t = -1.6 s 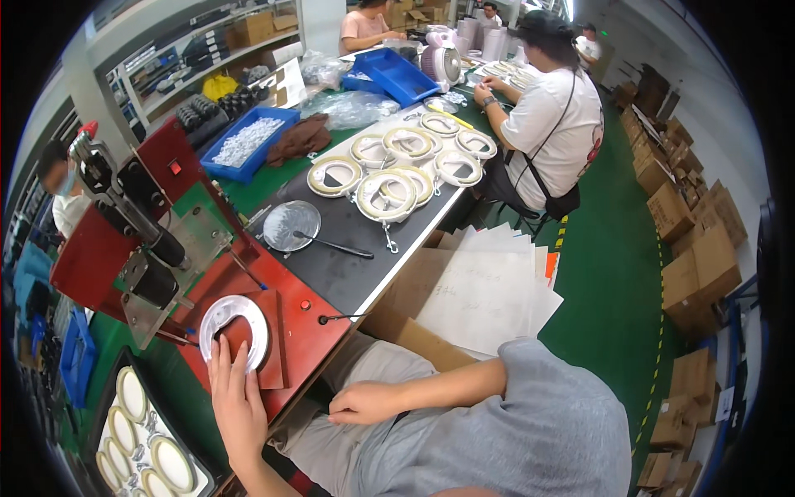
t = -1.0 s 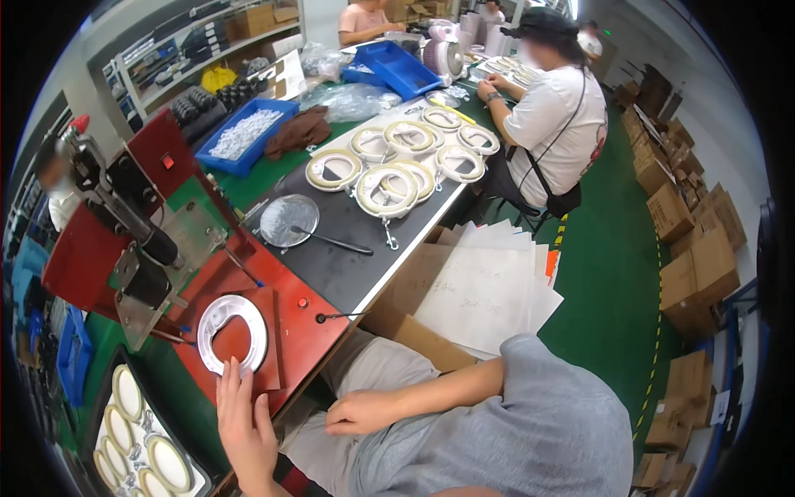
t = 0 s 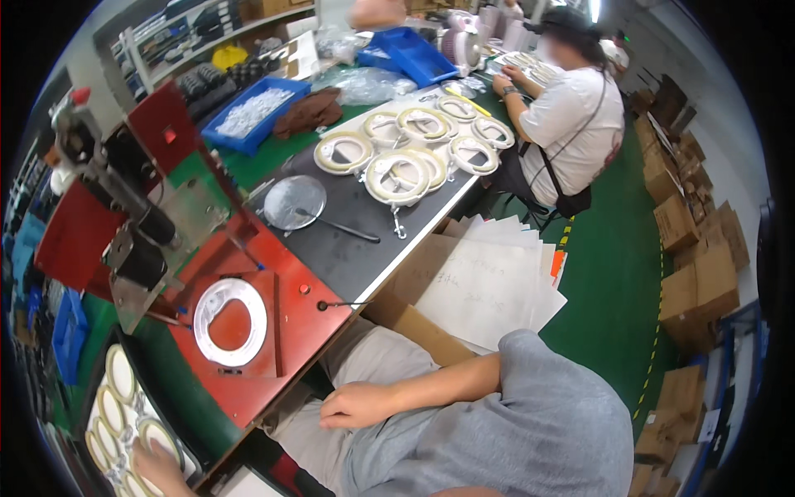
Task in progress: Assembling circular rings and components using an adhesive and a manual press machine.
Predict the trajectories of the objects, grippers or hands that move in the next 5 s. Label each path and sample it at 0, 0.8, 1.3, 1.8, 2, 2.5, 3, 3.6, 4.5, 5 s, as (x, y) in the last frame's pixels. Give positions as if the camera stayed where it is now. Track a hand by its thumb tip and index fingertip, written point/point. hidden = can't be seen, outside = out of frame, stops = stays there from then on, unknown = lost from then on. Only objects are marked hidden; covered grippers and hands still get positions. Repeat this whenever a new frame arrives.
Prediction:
cream toothed ring with grey strap and clip: (159, 444) (136, 436) (132, 454) (240, 443) (276, 418) (341, 353) (375, 356) (361, 358) (298, 365) (305, 377)
black glue brush: (338, 226) (338, 226) (338, 226) (338, 226) (338, 226) (338, 226) (338, 226) (338, 226) (310, 183) (302, 189)
left hand: (149, 441)/(132, 436) (151, 416)/(147, 403) (109, 449)/(93, 439) (218, 446)/(200, 438) (255, 438)/(252, 419) (271, 423)/(252, 405) (281, 435)/(261, 418) (331, 415)/(305, 394) (288, 402)/(269, 388) unknown
right hand: (326, 427)/(335, 424) (340, 407)/(344, 407) (319, 425)/(329, 422) (253, 421)/(263, 444) (273, 377)/(289, 411) (339, 367)/(334, 348) (374, 375)/(368, 351) (354, 345)/(353, 343) (332, 190)/(336, 183) (328, 189)/(331, 185)

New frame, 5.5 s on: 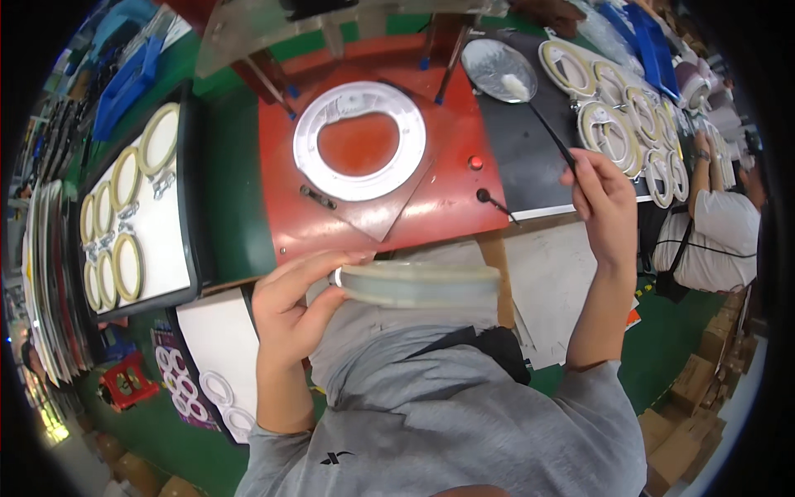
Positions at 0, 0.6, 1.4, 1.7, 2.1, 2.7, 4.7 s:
cream toothed ring with grey strap and clip: (419, 285) (424, 322) (450, 342) (432, 325) (429, 305) (384, 167) (351, 137)
black glue brush: (547, 127) (473, 233) (525, 335) (545, 310) (523, 111) (531, 126) (531, 126)
left hand: (350, 289)/(346, 258) (337, 293)/(331, 258) (390, 342)/(415, 329) (378, 348)/(395, 335) (343, 298)/(341, 259) (327, 174)/(302, 168) (369, 176)/(352, 140)
right hand: (580, 162)/(566, 152) (543, 252)/(527, 232) (561, 318)/(545, 294) (613, 261)/(588, 259) (544, 141)/(545, 127) (399, 217)/(408, 185) unknown

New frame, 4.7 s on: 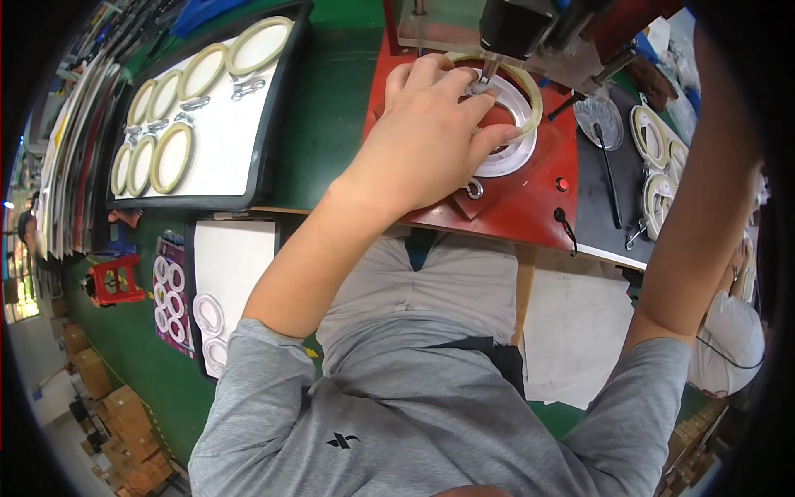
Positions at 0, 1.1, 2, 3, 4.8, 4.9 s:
cream toothed ring with grey strap and clip: (497, 97) (504, 82) (504, 82) (498, 82) (500, 99) (500, 99)
left hand: (500, 134)/(493, 100) (380, 119)/(378, 109) (417, 100)/(416, 79) (479, 128)/(485, 117) (451, 148)/(458, 117) (451, 145)/(457, 115)
right hand: (715, 99)/(718, 93) (568, 200)/(573, 165) (540, 134)/(534, 105) (522, 127)/(513, 114) (501, 147)/(495, 124) (500, 146)/(495, 124)

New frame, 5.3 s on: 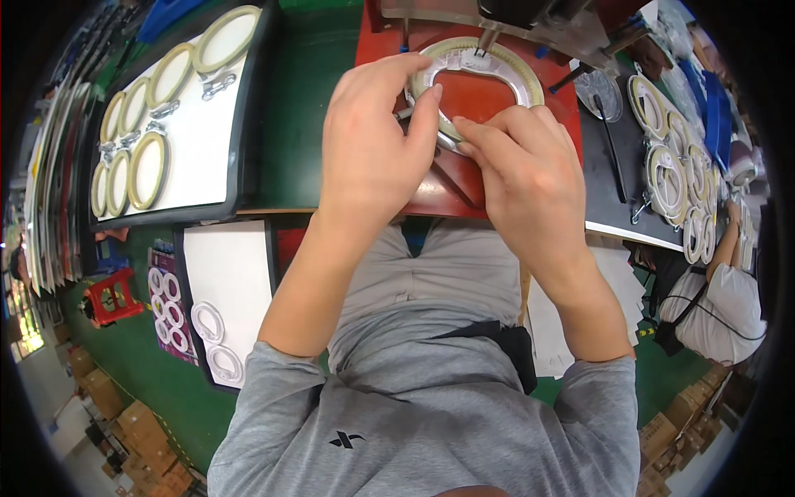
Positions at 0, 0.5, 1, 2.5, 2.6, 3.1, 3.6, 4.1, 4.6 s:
cream toothed ring with grey strap and clip: (477, 94) (479, 97) (472, 107) (471, 92) (464, 90) (432, 121) (445, 119) (441, 132) (500, 164)
white plastic ring housing: (477, 98) (477, 98) (477, 98) (471, 94) (465, 93) (429, 125) (451, 124) (458, 135) (511, 167)
left hand: (431, 92)/(420, 71) (427, 90)/(434, 71) (427, 91)/(437, 78) (437, 87)/(397, 72) (429, 86)/(392, 76) (403, 168)/(407, 151) (428, 170)/(432, 154) (406, 176)/(413, 155) (490, 227)/(477, 202)
right hand: (479, 151)/(469, 128) (483, 161)/(468, 126) (482, 106)/(509, 57) unknown

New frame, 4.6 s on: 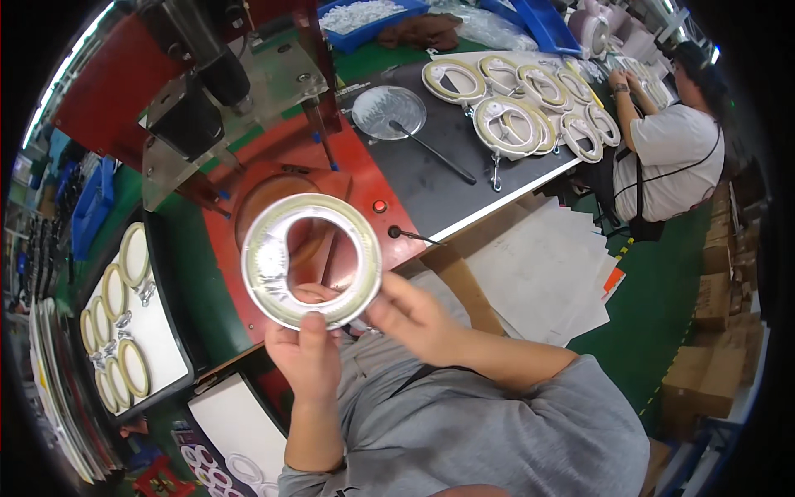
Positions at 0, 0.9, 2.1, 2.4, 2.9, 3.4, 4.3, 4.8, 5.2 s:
cream toothed ring with grey strap and clip: (312, 261) (611, 143) (576, 126) hidden hidden hidden hidden hidden hidden
white plastic ring housing: (311, 262) (610, 144) (577, 127) hidden hidden hidden hidden hidden hidden
white plastic ring housing: (244, 468) (244, 468) (244, 468) (244, 468) (242, 471) (240, 435) (278, 224) stops
left hand: (313, 314)/(313, 297) (382, 313)/(382, 310) (344, 296)/(349, 294) (346, 288)/(355, 289) (250, 450)/(239, 459) (242, 430)/(249, 433) (301, 270)/(288, 231) (244, 289)/(220, 261) (156, 277)/(144, 273)
right hand: (365, 314)/(353, 298) (619, 157)/(612, 164) (580, 133)/(573, 140) (428, 325)/(431, 332) (358, 329)/(364, 334) (359, 280)/(360, 285) (367, 260)/(358, 260) (358, 282)/(347, 274) (350, 257)/(336, 276)

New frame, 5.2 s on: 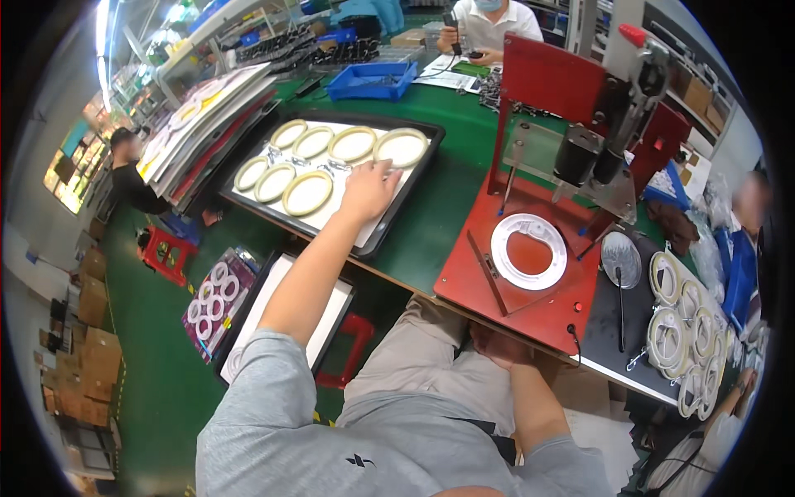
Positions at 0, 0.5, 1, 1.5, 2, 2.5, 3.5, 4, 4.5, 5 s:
black glue brush: (621, 309) (621, 309) (621, 309) (621, 309) (621, 309) (621, 309) (621, 309) (621, 309) (622, 301) (641, 280)
cream toothed ring with grey strap and clip: (400, 149) (403, 149) (407, 148) (400, 154) (426, 141) (461, 306) (517, 332) (533, 338) (518, 334) (515, 338)
left hand: (399, 173)/(389, 160) (393, 164)/(385, 169) (386, 158)/(380, 157) (378, 149)/(370, 130) (396, 123)/(398, 106) (429, 301)/(442, 273) (448, 341)/(465, 322) (467, 353)/(477, 328) (466, 334)/(475, 311) (464, 336)/(474, 314)
right hand: (505, 314)/(484, 314) (501, 313)/(480, 314) (508, 321)/(491, 319) (507, 320)/(491, 321) (496, 327)/(488, 324) (496, 320)/(473, 330) (529, 363)/(537, 363) (557, 355)/(549, 365) (623, 323)/(632, 324) (646, 297)/(650, 297)

